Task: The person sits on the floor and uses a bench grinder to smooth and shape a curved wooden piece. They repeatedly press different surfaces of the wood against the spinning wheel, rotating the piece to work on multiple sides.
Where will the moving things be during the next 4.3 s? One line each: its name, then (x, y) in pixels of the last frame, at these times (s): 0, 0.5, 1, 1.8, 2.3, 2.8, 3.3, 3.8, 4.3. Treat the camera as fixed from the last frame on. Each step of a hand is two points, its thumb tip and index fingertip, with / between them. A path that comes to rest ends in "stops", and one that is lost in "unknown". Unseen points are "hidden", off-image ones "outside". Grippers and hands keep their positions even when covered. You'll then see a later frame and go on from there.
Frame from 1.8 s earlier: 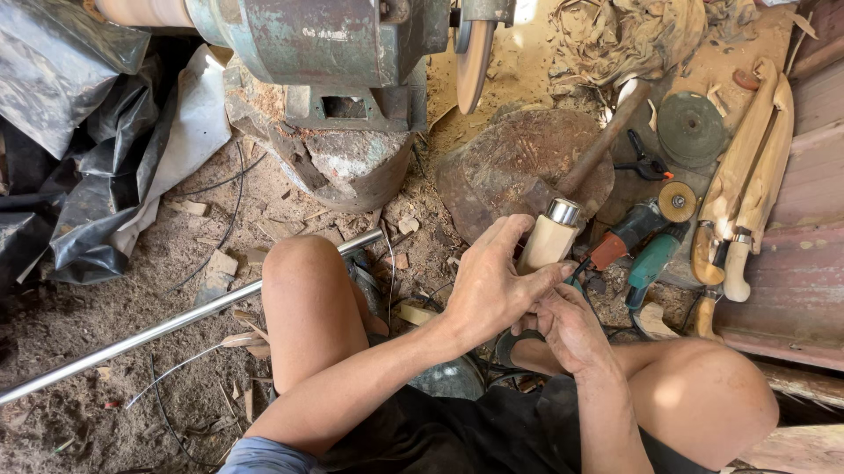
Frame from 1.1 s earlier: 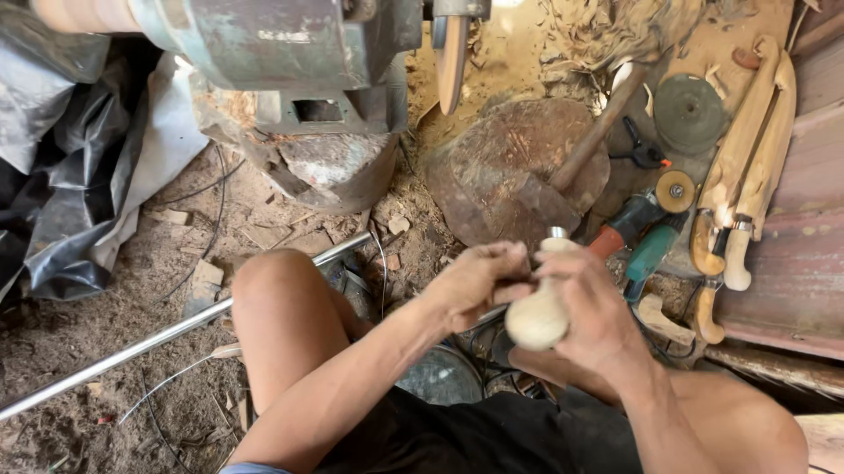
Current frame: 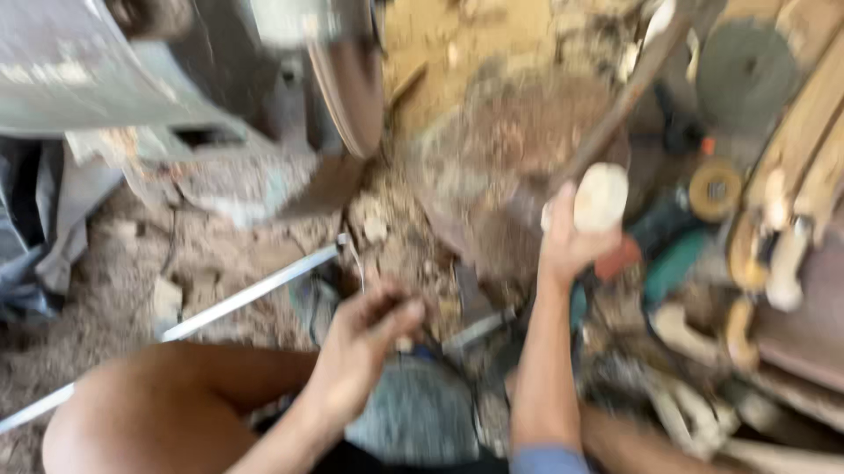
curved wooden handle with metal ferrule: (587, 204) (563, 289) (456, 381) (417, 392) (415, 473) (419, 470) (437, 472) (463, 282) (403, 192)
left hand: (417, 305)/(424, 300) (482, 372)/(458, 297) outside/(458, 437) outside (375, 424)/(403, 388) outside/(397, 422) (343, 455)/(361, 395) (328, 386)/(356, 400) (364, 332)/(383, 289)
right hand: (578, 182)/(607, 175) (626, 261)/(597, 253) (510, 337)/(476, 344) (428, 396)/(454, 339) outside/(416, 464) outside/(432, 435) outside (486, 316)/(460, 279) (436, 210)/(415, 198)

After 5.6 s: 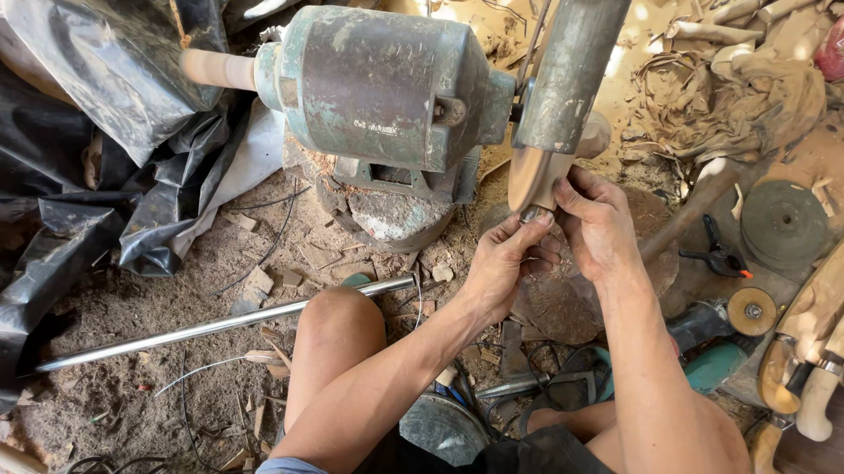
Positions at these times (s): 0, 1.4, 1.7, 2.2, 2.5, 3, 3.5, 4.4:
curved wooden handle with metal ferrule: (559, 165) (545, 184) (543, 203) (553, 199) (554, 179) (555, 172) (553, 174) (572, 231)
left hand: (543, 221)/(548, 226) (541, 237)/(547, 244) (547, 274)/(549, 280) (548, 260)/(546, 266) (541, 232)/(543, 241) (540, 219)/(544, 228) (539, 228)/(546, 237) (558, 300)/(565, 298)
right hand: (564, 181)/(549, 169) (554, 192)/(538, 184) (552, 226)/(535, 217) (565, 222)/(545, 202) (560, 195)/(546, 176) (560, 184)/(548, 164) (555, 192)/(541, 171) (594, 261)/(555, 226)

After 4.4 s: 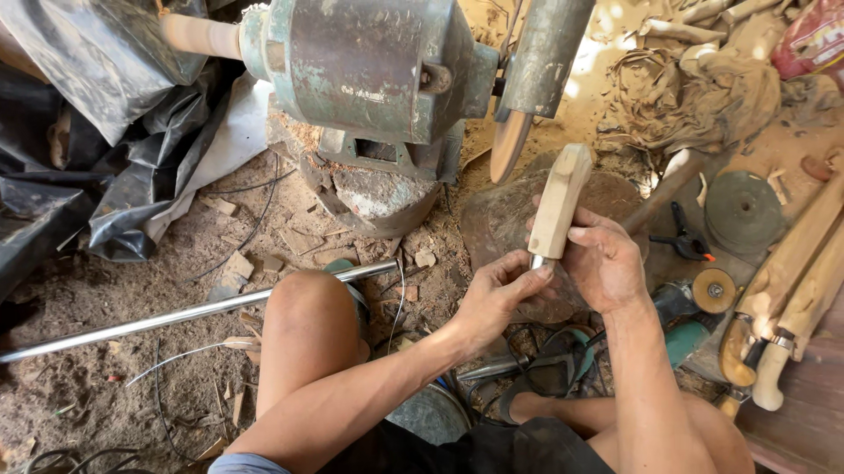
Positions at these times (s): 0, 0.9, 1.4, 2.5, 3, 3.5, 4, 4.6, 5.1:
curved wooden handle with metal ferrule: (559, 203) (546, 148) (546, 143) (554, 215) (557, 217) (561, 198) (561, 193) (570, 191) (552, 210)
left hand: (546, 270)/(553, 270) (528, 205)/(535, 210) (522, 193)/(531, 202) (562, 284)/(557, 261) (578, 287)/(575, 258) (611, 224)/(619, 220) (607, 217)/(615, 213) (621, 210)/(630, 204) (586, 241)/(594, 239)
right hand: (581, 232)/(543, 200) (549, 172)/(544, 150) (543, 159)/(543, 140) (570, 258)/(553, 220) (588, 210)/(574, 191) (567, 177)/(554, 164) (564, 167)/(553, 155) (571, 165)/(561, 156) (557, 176)/(544, 172)

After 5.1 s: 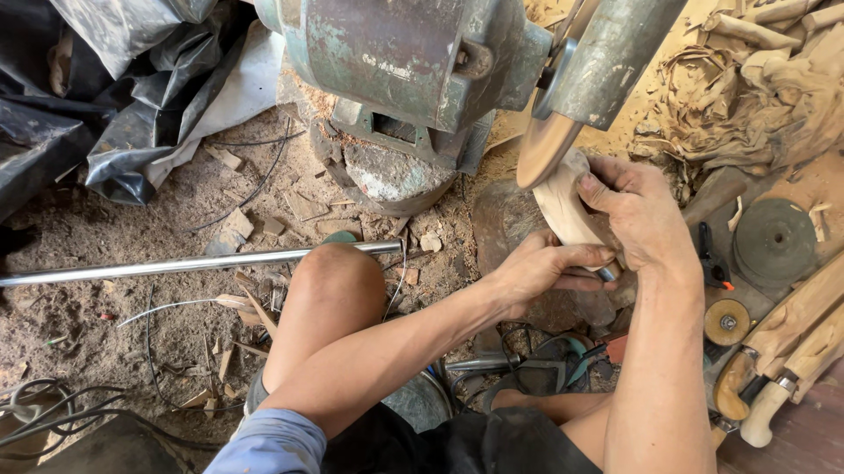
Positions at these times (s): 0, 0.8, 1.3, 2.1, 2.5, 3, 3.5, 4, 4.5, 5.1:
curved wooden handle with metal ferrule: (568, 213) (563, 196) (577, 214) (579, 222) (581, 210) (561, 175) (561, 163) (615, 166) (616, 175) (561, 154)
left hand: (599, 252)/(607, 250) (563, 257)/(559, 250) (557, 296)/(565, 274) (556, 297)/(543, 254) (546, 279)/(543, 267) (554, 244)/(549, 238) (548, 213)/(550, 224) (574, 255)/(572, 243) (587, 241)/(584, 228) (549, 199)/(550, 213)
right hand: (581, 177)/(568, 171) (609, 177)/(596, 171) (609, 229)/(616, 189) (605, 238)/(615, 184) (615, 209)/(603, 175) (590, 178)/(568, 171) (581, 167)/(570, 156) (645, 181)/(603, 152) (640, 196)/(611, 174) (575, 161)/(563, 142)

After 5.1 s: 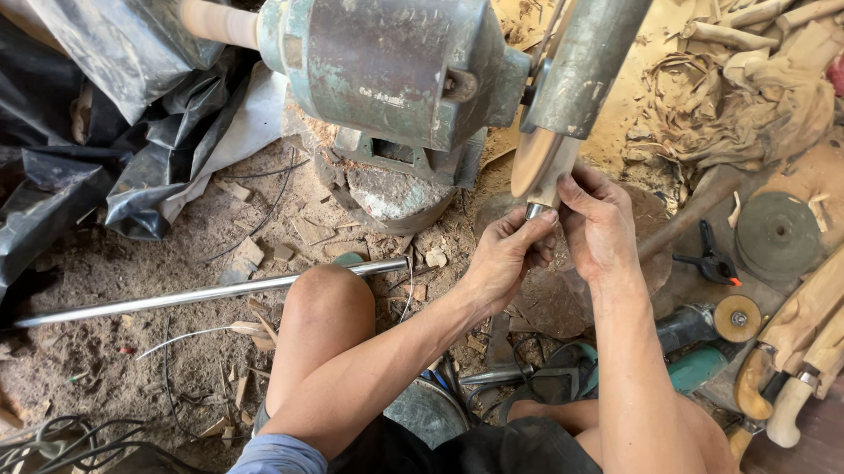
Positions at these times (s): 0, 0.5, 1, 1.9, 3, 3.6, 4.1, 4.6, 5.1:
curved wooden handle with metal ferrule: (555, 171) (555, 166) (557, 162) (529, 206) (530, 235) (530, 212) (540, 192) (550, 184) (533, 203)
left hand: (548, 215)/(549, 228) (542, 206)/(545, 217) (540, 203)/(546, 211) (518, 262)/(527, 270) (531, 301)/(542, 294) (530, 270)/(536, 270) (539, 230)/(542, 235) (544, 212)/(545, 221) (532, 245)/(535, 253)
right hand: (569, 178)/(556, 160) (563, 169)/(556, 156) (562, 165)/(556, 153) (534, 222)/(534, 208) (538, 230)/(547, 172) (551, 179)/(559, 146) (569, 145)/(575, 122) (584, 143)/(590, 111) (557, 166)/(568, 137)

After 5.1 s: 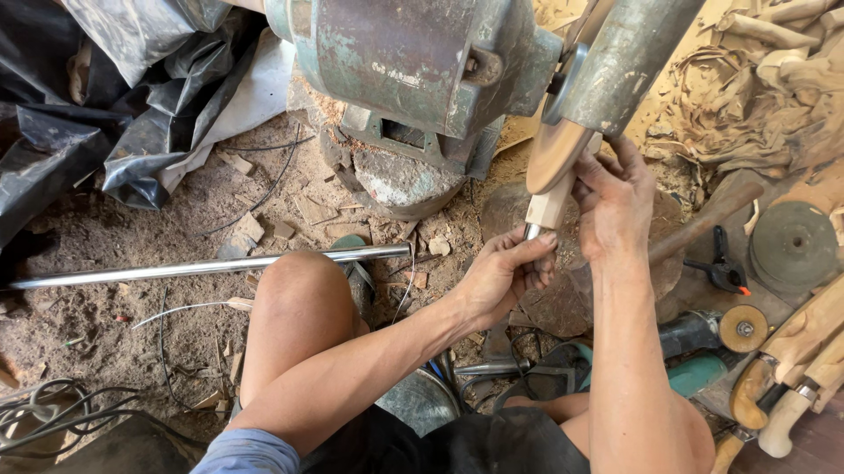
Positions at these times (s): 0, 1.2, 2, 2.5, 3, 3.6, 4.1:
curved wooden handle with metal ferrule: (554, 194) (553, 245) (548, 217) (556, 190) (570, 172) (560, 193) (548, 254)
left hand: (549, 238)/(552, 247) (561, 310)/(563, 291) (553, 277)/(558, 272) (553, 227)/(557, 230) (559, 208)/(556, 218) (547, 246)/(549, 255) (559, 331)/(555, 322)
right hand: (583, 155)/(597, 125) (561, 259)/(576, 187) (568, 180)/(577, 136) (594, 146)/(604, 117) (613, 132)/(622, 109) (587, 166)/(603, 131) (563, 239)/(575, 184)

